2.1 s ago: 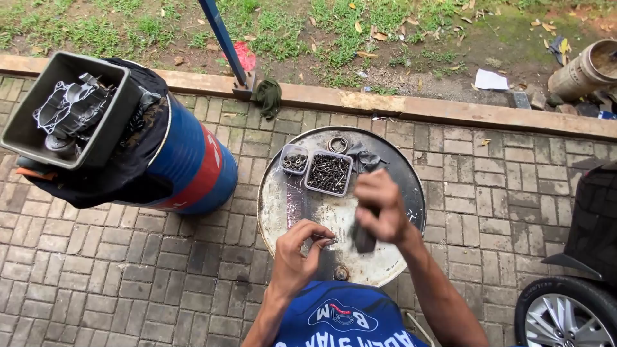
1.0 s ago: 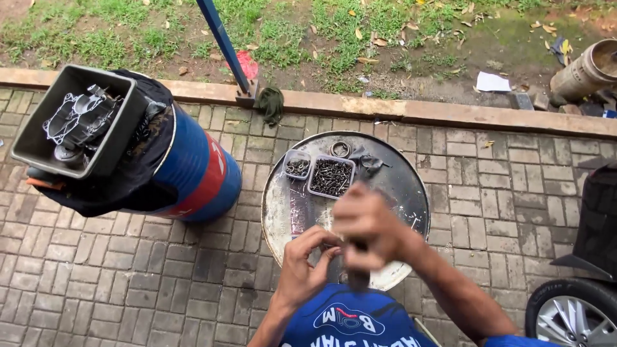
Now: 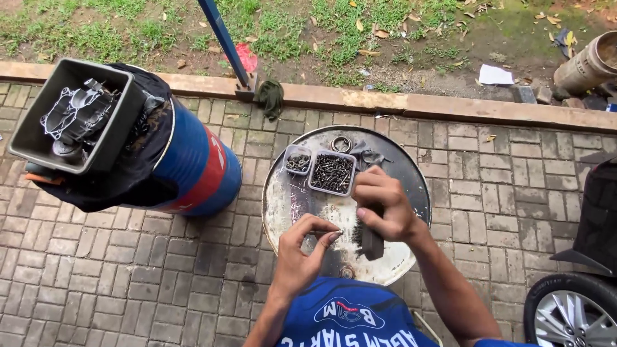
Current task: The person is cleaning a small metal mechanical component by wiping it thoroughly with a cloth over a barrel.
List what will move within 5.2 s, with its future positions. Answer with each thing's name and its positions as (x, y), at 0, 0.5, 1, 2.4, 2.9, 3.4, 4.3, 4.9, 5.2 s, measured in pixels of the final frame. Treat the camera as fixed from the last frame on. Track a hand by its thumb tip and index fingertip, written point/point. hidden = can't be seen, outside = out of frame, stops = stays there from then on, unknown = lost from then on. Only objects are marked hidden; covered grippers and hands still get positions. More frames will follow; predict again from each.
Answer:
dark wire brush: (372, 214) (369, 216) (373, 222) (367, 242) (367, 254) (371, 247) (375, 212) (372, 241) (374, 204)
small metal component: (339, 232) (328, 222) (340, 228) (346, 246) hidden hidden (346, 241) (349, 241) (351, 246)
left hand: (334, 232)/(338, 231) (328, 226)/(329, 226) (338, 232)/(340, 227) (345, 244)/(339, 251) (334, 242)/(336, 249) (338, 239)/(340, 243) (344, 240)/(345, 240) (346, 240)/(345, 240) (347, 245)/(348, 245)
right hand: (358, 212)/(368, 210) (378, 186)/(358, 217) (368, 208)/(369, 218) (356, 251)/(367, 246) (355, 270)/(371, 263) (361, 263)/(374, 253) (367, 220)/(378, 215) (360, 249)/(371, 241) (365, 208)/(375, 206)

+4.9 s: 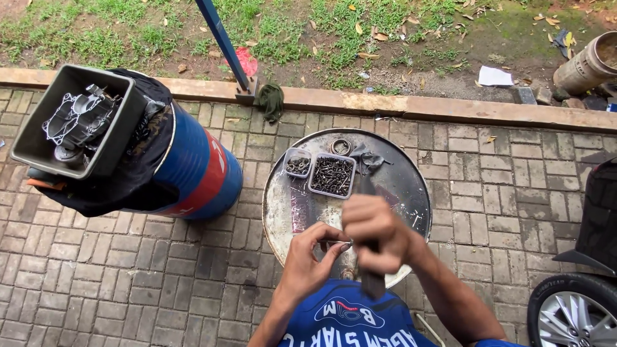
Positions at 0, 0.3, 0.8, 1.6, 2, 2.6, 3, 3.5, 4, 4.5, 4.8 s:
dark wire brush: (371, 243) (373, 206) (375, 204) (369, 246) (371, 238) (372, 249) (378, 230) (379, 217) (380, 216) (379, 209) (373, 229)
right hand: (359, 252)/(370, 244) (364, 210)/(374, 208) (364, 208)/(375, 205) (358, 255)/(364, 251) (360, 241)/(369, 237) (361, 257)/(371, 253) (366, 236)/(375, 233) (366, 223)/(377, 220) (365, 219)/(378, 223) (363, 209)/(377, 213) (361, 235)/(376, 229)

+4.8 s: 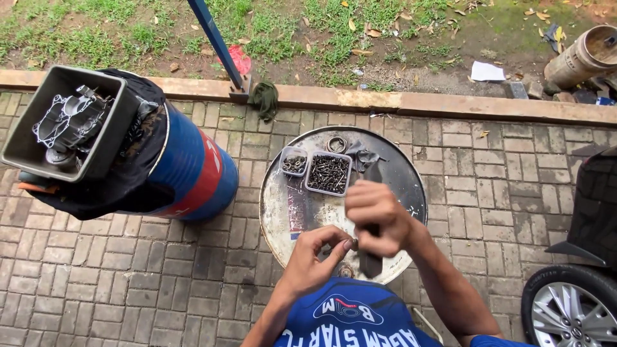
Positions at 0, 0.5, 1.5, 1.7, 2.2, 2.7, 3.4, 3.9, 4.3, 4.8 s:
dark wire brush: (371, 227) (369, 226) (372, 213) (379, 214) (379, 222) (377, 218) (367, 240) stops
left hand: (351, 242)/(349, 250) (351, 244)/(350, 253) (349, 246)/(351, 251) (343, 239)/(346, 241) (348, 244)/(348, 243) (348, 241)/(345, 237) (350, 243)/(348, 240) (349, 242)/(346, 238) (350, 240)/(347, 236) (351, 238)/(352, 239)
right hand: (360, 233)/(374, 227) (357, 232)/(371, 228) (363, 218)/(375, 215) (367, 215)/(375, 215) (361, 226)/(378, 229) (360, 223)/(375, 225) (351, 247)/(363, 248) (351, 245)/(364, 245) (351, 248)/(365, 248) (352, 242)/(368, 244)

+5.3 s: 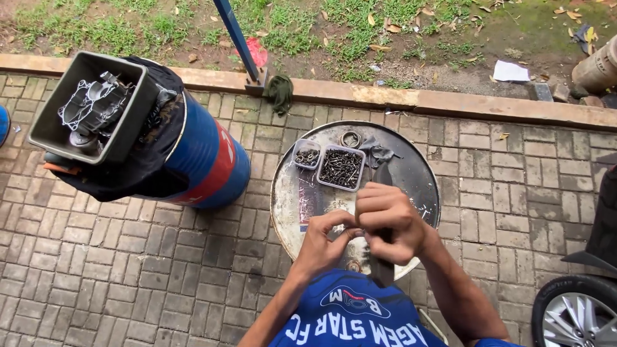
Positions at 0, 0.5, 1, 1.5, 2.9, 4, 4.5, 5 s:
dark wire brush: (382, 231) (384, 237) (383, 234) (386, 233) (394, 200) (389, 206) (388, 204) (390, 209)
left hand: (365, 229)/(365, 230) (363, 234)/(363, 232) (355, 234)/(355, 230) (357, 231)/(358, 229) (355, 236)/(361, 237) (361, 231)/(360, 229) stops
right hand: (366, 237)/(381, 238) (366, 243)/(381, 245) (368, 235)/(382, 236) (377, 237)/(388, 232) (381, 199)/(390, 201) (373, 204)/(388, 210) (372, 200)/(386, 206) (374, 207)/(390, 212)

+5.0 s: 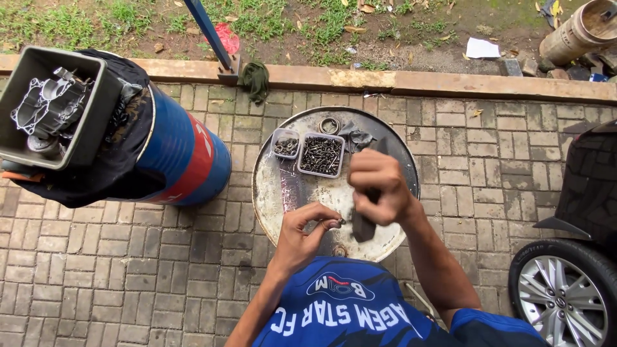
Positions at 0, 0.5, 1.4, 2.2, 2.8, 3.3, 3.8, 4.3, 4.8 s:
dark wire brush: (369, 195) (378, 192) (368, 186) (357, 213) (363, 196) (357, 205) stops
right hand: (354, 194)/(369, 197) (360, 191)/(376, 194) (350, 186)/(367, 190) (339, 222)/(355, 220) (352, 201)/(364, 198) (347, 211)/(358, 206) (344, 209)/(355, 205) stops

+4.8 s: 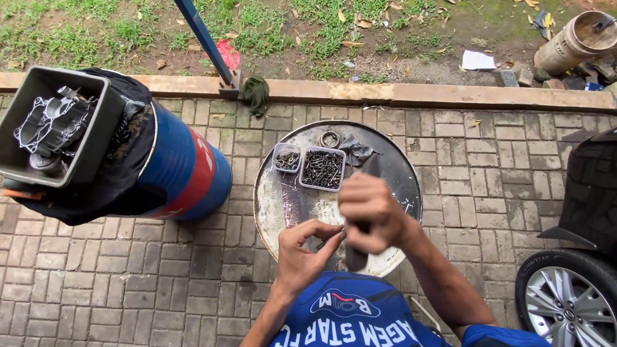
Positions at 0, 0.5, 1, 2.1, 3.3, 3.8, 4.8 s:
dark wire brush: (362, 220) (363, 212) (367, 208) (377, 189) (363, 226) (360, 213) (362, 198)
small metal component: (343, 230) (343, 232) (343, 234) (336, 230) (343, 238) (340, 233) (317, 221)
left hand: (343, 235)/(341, 232) (342, 237)/(342, 234) (341, 239)/(343, 235) (331, 230)/(338, 236) (342, 234)/(349, 245) (337, 230)/(344, 240) (317, 224)/(315, 218)
right hand: (349, 225)/(363, 223) (349, 217)/(359, 215) (347, 209)/(364, 213) (357, 187)/(374, 194) (346, 235)/(362, 234) (345, 218)/(357, 219) (361, 173)/(372, 157)

